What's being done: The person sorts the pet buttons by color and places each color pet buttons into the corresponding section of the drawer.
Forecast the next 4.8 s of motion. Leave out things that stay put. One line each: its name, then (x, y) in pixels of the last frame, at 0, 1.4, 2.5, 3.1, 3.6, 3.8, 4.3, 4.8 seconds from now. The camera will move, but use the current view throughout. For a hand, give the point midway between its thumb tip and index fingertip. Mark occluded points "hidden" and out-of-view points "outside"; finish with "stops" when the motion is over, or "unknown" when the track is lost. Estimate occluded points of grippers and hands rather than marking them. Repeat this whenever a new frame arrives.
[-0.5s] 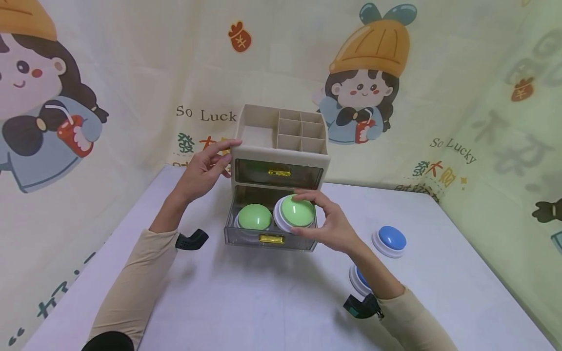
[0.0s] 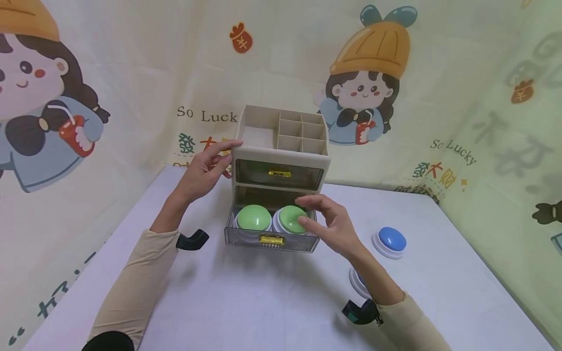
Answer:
green pet button: (291, 221) (291, 221) (291, 221) (291, 221) (292, 218) (294, 215) (293, 205) hidden
translucent drawer with yellow handle: (272, 229) (272, 229) (272, 229) (272, 229) (273, 224) (274, 221) (275, 212) (276, 204)
right hand: (298, 212) (276, 249) (262, 267) (262, 253) (265, 245) (267, 240) (267, 227) (268, 212)

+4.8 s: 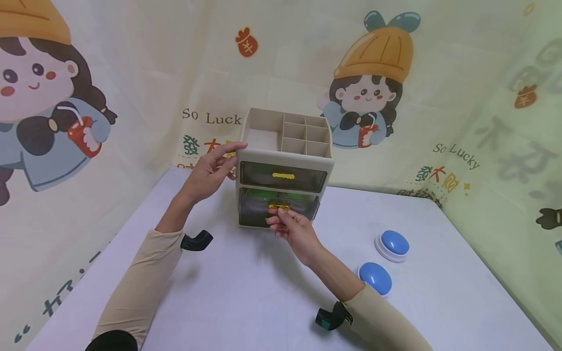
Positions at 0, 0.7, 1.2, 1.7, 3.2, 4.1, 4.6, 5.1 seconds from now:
translucent drawer with yellow handle: (272, 222) (272, 222) (272, 222) (272, 222) (275, 223) (272, 237) (272, 243) (273, 245)
right hand: (272, 213) (272, 205) (271, 214) (269, 222) (272, 229) (269, 251) (269, 263) (268, 269)

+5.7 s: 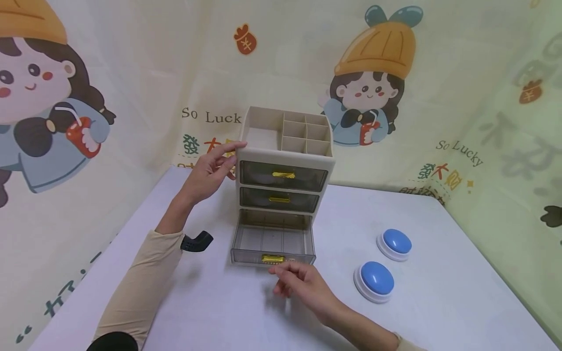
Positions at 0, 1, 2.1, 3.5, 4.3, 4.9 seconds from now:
right hand: (271, 275) (315, 271) (351, 270) (366, 272) (361, 279) (365, 273)

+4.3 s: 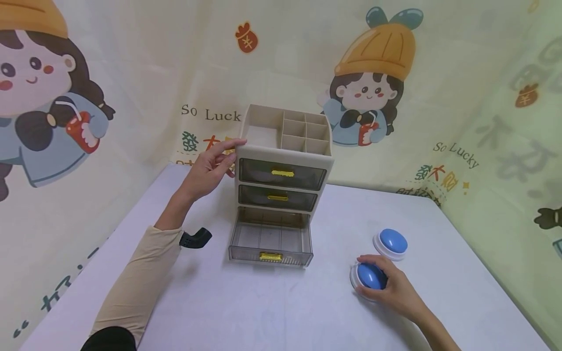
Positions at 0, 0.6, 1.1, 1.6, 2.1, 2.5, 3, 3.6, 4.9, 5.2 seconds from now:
blue pet button: (370, 278) (369, 275) (354, 283) (345, 282) (342, 266) (336, 254) (326, 248) (313, 242) (283, 229) (274, 227)
right hand: (358, 278) (361, 272) (346, 280) (339, 281) (340, 259) (334, 249) (319, 242) (305, 237) (275, 219) (268, 218)

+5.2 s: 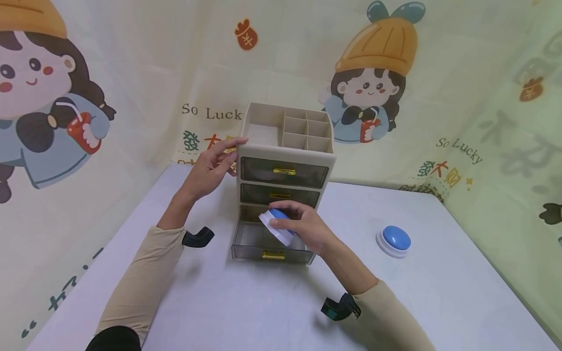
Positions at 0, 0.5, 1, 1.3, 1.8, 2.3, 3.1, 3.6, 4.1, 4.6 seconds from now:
blue pet button: (277, 225) (270, 223) (263, 225) (259, 227) (257, 237) stops
right hand: (270, 217) (262, 214) (254, 216) (248, 220) (249, 219) (245, 230) (266, 227) (282, 227) (300, 225) (318, 224)

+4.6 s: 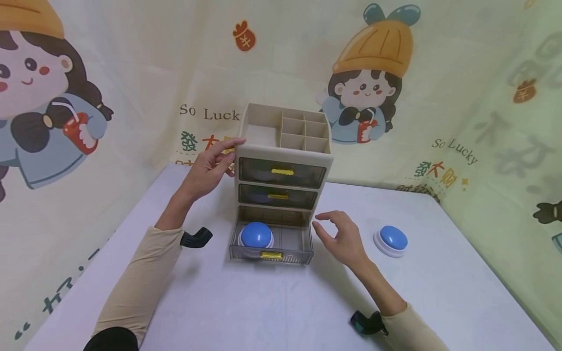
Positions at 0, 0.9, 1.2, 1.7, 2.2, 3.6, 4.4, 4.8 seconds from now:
right hand: (316, 224) (354, 214) (368, 211) (385, 209) (399, 214) (387, 235) (385, 235) (393, 224)

